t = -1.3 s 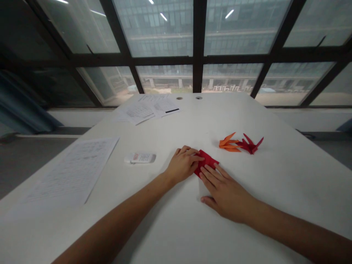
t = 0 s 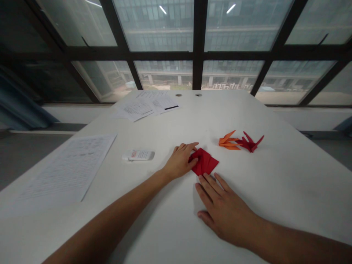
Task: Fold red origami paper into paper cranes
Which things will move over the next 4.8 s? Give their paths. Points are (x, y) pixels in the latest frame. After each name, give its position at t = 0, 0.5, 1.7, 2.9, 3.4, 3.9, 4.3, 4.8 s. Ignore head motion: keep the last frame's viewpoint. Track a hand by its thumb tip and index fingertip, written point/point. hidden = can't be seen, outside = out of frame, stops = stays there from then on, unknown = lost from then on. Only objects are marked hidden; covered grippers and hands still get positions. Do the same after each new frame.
red origami paper: (203, 162) (203, 162) (201, 171) (203, 172) (199, 171) (200, 172) (202, 174) (205, 174)
left hand: (196, 159)/(199, 145) (195, 160)/(202, 146) (197, 163)/(197, 160) (199, 166)/(208, 158) (189, 164)/(203, 160) (194, 165)/(199, 165) (198, 166)/(194, 164) (195, 172)/(200, 156)
right hand: (198, 214)/(195, 186) (197, 213)/(195, 187) (203, 185)/(199, 170) (204, 185)/(199, 167) (204, 185)/(200, 168) (206, 184)/(200, 169) (204, 188)/(200, 173) (205, 187)/(200, 168)

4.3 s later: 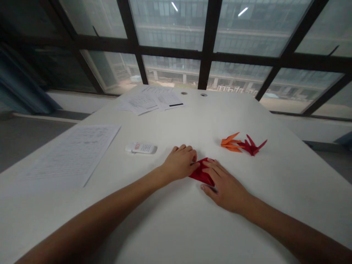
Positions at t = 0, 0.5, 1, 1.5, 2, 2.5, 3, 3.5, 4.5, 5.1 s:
red origami paper: (203, 172) (205, 172) (204, 173) (206, 172) (220, 160) (215, 163) (213, 167) (214, 167) (206, 168) (208, 168)
left hand: (199, 164)/(196, 161) (196, 169)/(202, 154) (198, 167)/(201, 152) (202, 168)/(197, 174) (209, 151)/(205, 155) (209, 158)/(204, 159) (211, 163)/(207, 165) (212, 167)/(211, 152) (200, 159)/(204, 159) (204, 167)/(202, 170)
right hand: (204, 186)/(201, 171) (205, 185)/(201, 166) (202, 188)/(200, 169) (203, 187)/(199, 168) (220, 155)/(217, 155) (218, 156)/(215, 158) (214, 161)/(211, 166) (221, 168)/(210, 160) (218, 170)/(213, 158) (215, 165)/(213, 155)

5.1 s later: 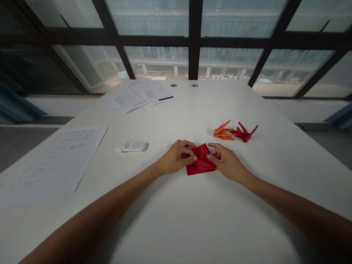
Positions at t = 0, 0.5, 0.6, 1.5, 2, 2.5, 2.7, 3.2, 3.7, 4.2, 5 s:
red origami paper: (201, 160) (197, 157) (196, 156) (198, 156) (195, 155) (190, 152) (193, 154) (192, 161) (191, 161) (192, 163) (193, 159)
left hand: (197, 159)/(195, 162) (192, 154)/(191, 154) (189, 152)/(188, 151) (198, 159)/(195, 151) (194, 149)/(192, 151) (182, 144)/(181, 140) (183, 146)/(183, 134) (182, 149)/(182, 148) (182, 142)/(180, 142) (179, 151)/(185, 145) (183, 149)/(185, 137)
right hand: (208, 156)/(206, 146) (210, 149)/(205, 147) (209, 150)/(204, 146) (209, 159)/(201, 155) (208, 161)/(197, 151) (204, 165)/(198, 163) (202, 164)/(200, 161) (201, 169)/(197, 164) (200, 169)/(194, 159) (202, 167)/(199, 164) (201, 170)/(196, 166)

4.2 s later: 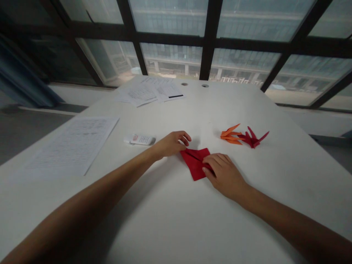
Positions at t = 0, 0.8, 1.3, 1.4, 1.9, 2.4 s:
red origami paper: (196, 162) (197, 158) (195, 159) (195, 159) (196, 159) (200, 153)
left hand: (185, 149)/(190, 144) (188, 148)/(191, 136) (194, 147)/(192, 135) (194, 146)/(192, 136) (194, 140)/(191, 134) (193, 136)/(189, 136)
right hand: (205, 168)/(203, 164) (204, 171)/(200, 165) (200, 178)/(196, 169) (199, 178)/(195, 170) (208, 163)/(211, 149) (208, 158)/(213, 160)

